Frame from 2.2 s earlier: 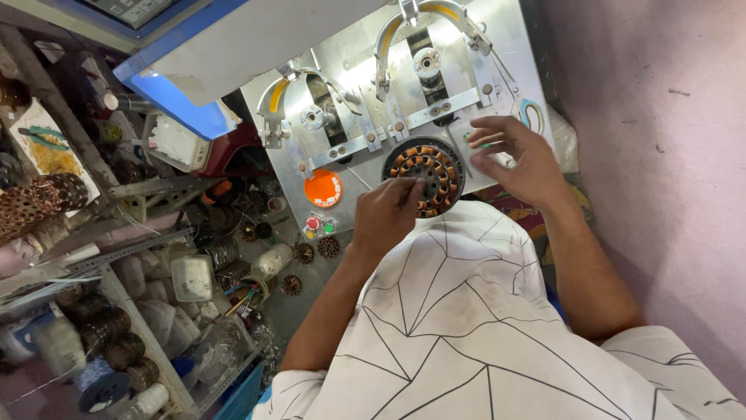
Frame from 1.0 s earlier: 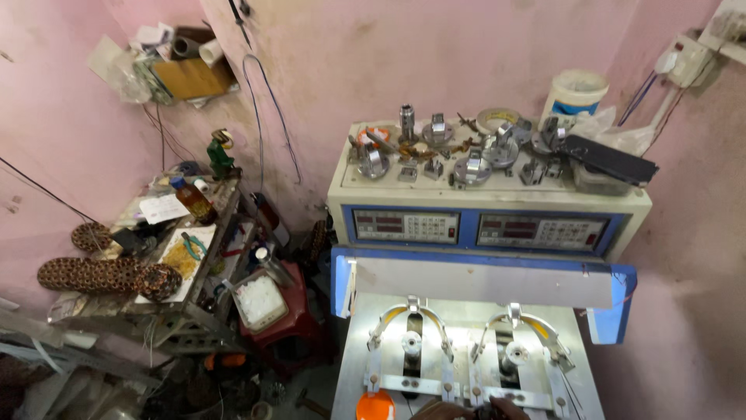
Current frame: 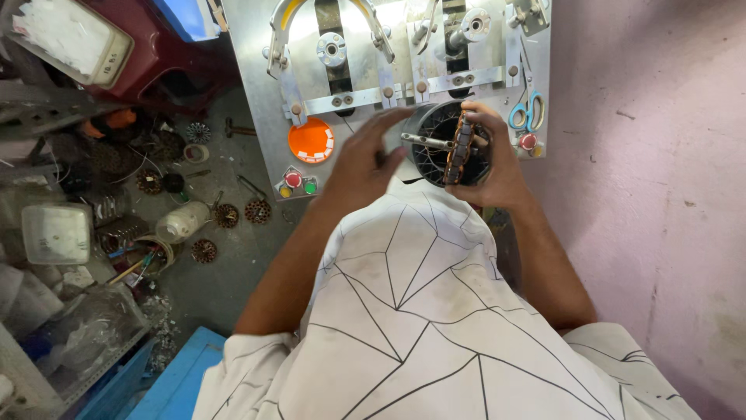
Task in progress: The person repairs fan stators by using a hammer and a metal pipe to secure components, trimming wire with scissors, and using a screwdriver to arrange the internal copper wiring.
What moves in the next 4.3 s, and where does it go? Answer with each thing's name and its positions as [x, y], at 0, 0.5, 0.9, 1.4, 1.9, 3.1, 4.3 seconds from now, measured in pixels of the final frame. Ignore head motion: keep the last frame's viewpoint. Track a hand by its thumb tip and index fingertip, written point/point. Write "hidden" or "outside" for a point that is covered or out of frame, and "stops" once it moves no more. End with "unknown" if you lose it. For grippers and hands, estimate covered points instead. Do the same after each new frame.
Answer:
copper-wound fan stator with shaft: [459, 147] [468, 145] [478, 138] [469, 137] [461, 138] [443, 143] [448, 145]
left hand: [401, 155]/[406, 113] [440, 137]/[441, 130] [419, 131]/[418, 123] [343, 150]/[337, 146] [435, 132]/[440, 126] [403, 128]/[407, 129] [444, 155]/[445, 146]
right hand: [446, 191]/[469, 115] [454, 191]/[487, 116] [489, 144]/[495, 135] [436, 162]/[432, 150] [492, 155]/[494, 150] [472, 136]/[475, 131] [493, 149]/[514, 146]

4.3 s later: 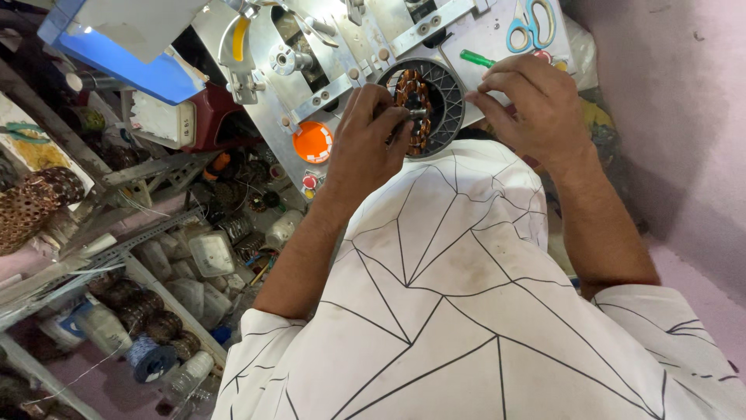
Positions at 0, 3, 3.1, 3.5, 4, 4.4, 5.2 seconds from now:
copper-wound fan stator with shaft: [410, 112] hidden [409, 114] [406, 93] [407, 97] [403, 97] [408, 91]

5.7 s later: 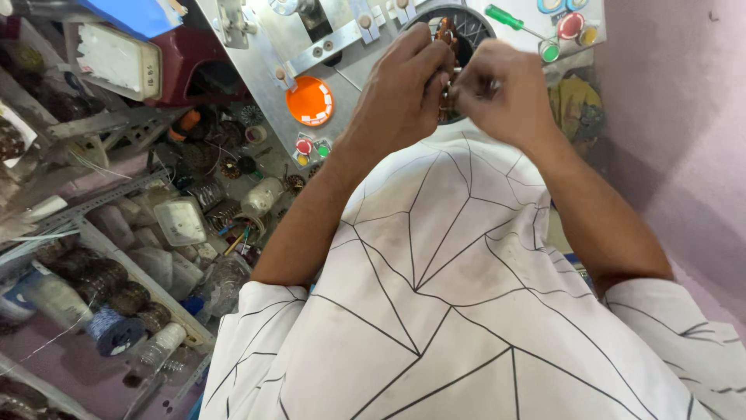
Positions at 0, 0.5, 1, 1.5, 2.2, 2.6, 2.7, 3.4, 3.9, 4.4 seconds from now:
copper-wound fan stator with shaft: [446, 68] [430, 84] [441, 86] [447, 86] [447, 79] [456, 74] [451, 69] [441, 77] [447, 75] [475, 83]
left hand: [439, 74]/[444, 64] [444, 61]/[447, 48] [446, 69]/[455, 47] [422, 72]/[429, 63] [429, 108]/[424, 91] [357, 111]/[355, 113] [335, 124]/[334, 128] [412, 73]/[416, 62] [396, 87]/[395, 87] [483, 71]/[486, 57]
right hand: [460, 85]/[467, 79] [475, 87]/[481, 84] [459, 85]/[455, 62] [466, 81]/[470, 57] [440, 129]/[476, 52] [452, 102]/[494, 41] [439, 112]/[455, 60] [477, 83]/[480, 79] [503, 57]/[512, 46] [572, 33]/[574, 19]

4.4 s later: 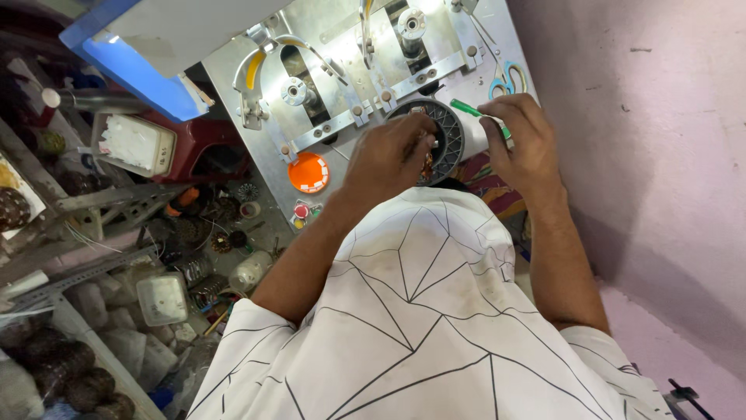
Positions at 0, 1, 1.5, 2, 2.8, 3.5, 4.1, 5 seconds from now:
left hand: [426, 138]/[427, 129] [425, 153]/[420, 142] [418, 152]/[415, 142] [418, 156]/[414, 149] [419, 158]/[416, 150] [422, 159]/[418, 150] [424, 157]/[420, 151] [443, 124]/[442, 119]
right hand: [485, 119]/[483, 109] [471, 120]/[492, 108] [436, 159]/[426, 142] [436, 151]/[439, 147] [434, 149]/[435, 144] [438, 160]/[437, 154] [440, 158]/[440, 152] [439, 156]/[440, 147]

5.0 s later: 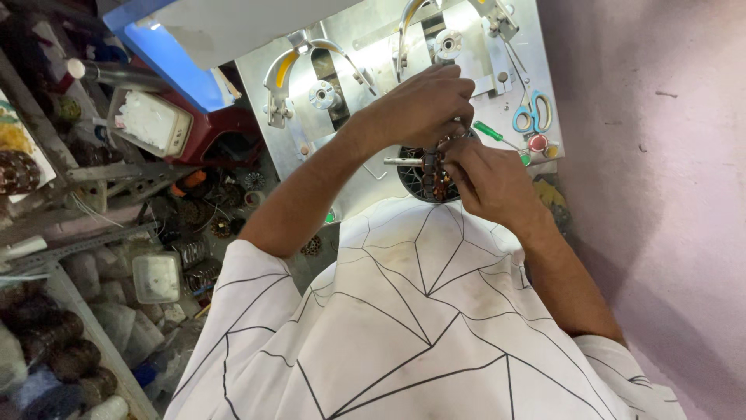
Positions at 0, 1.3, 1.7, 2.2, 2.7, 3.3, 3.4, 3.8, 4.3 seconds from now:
copper-wound fan stator with shaft: [435, 166] [443, 142] [428, 130] [452, 139] [464, 139] [462, 142] [462, 143] [456, 149] [453, 151]
blue-handled scissors: [527, 96] [531, 67] [547, 40] [612, 160] [504, 245] [497, 231] [499, 225] stops
left hand: [459, 132]/[458, 127] [414, 141]/[412, 139] [372, 112]/[359, 96] [475, 177]/[468, 100] [482, 141]/[481, 131] [485, 137]/[482, 130] [488, 135]/[484, 131] [485, 134]/[475, 129] [485, 135]/[470, 128]
right hand: [451, 164]/[454, 155] [533, 89]/[546, 77] [537, 72]/[553, 62] [593, 193]/[578, 184] [503, 293]/[501, 270] [500, 271]/[499, 259] [502, 268]/[500, 256] stops

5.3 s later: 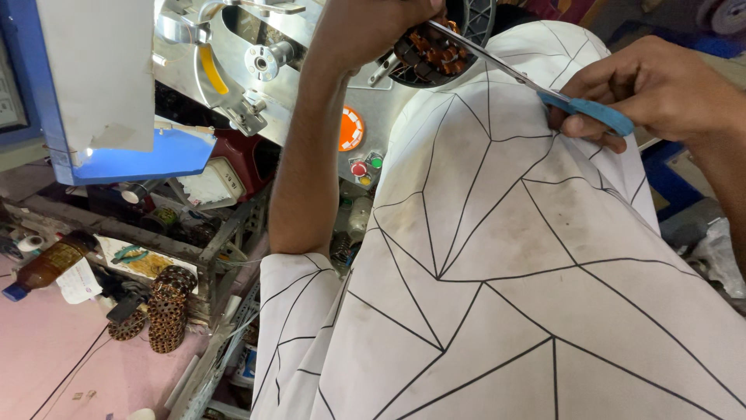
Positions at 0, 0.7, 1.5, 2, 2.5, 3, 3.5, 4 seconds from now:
copper-wound fan stator with shaft: hidden [426, 51] [335, 107] stops
blue-handled scissors: [534, 86] outside outside stops
right hand: [568, 137]/[564, 118] outside [395, 78]/[350, 84] [403, 126]/[397, 119] [396, 124]/[381, 121] [441, 94]/[410, 92] [432, 76]/[424, 68] [376, 140]/[372, 139]

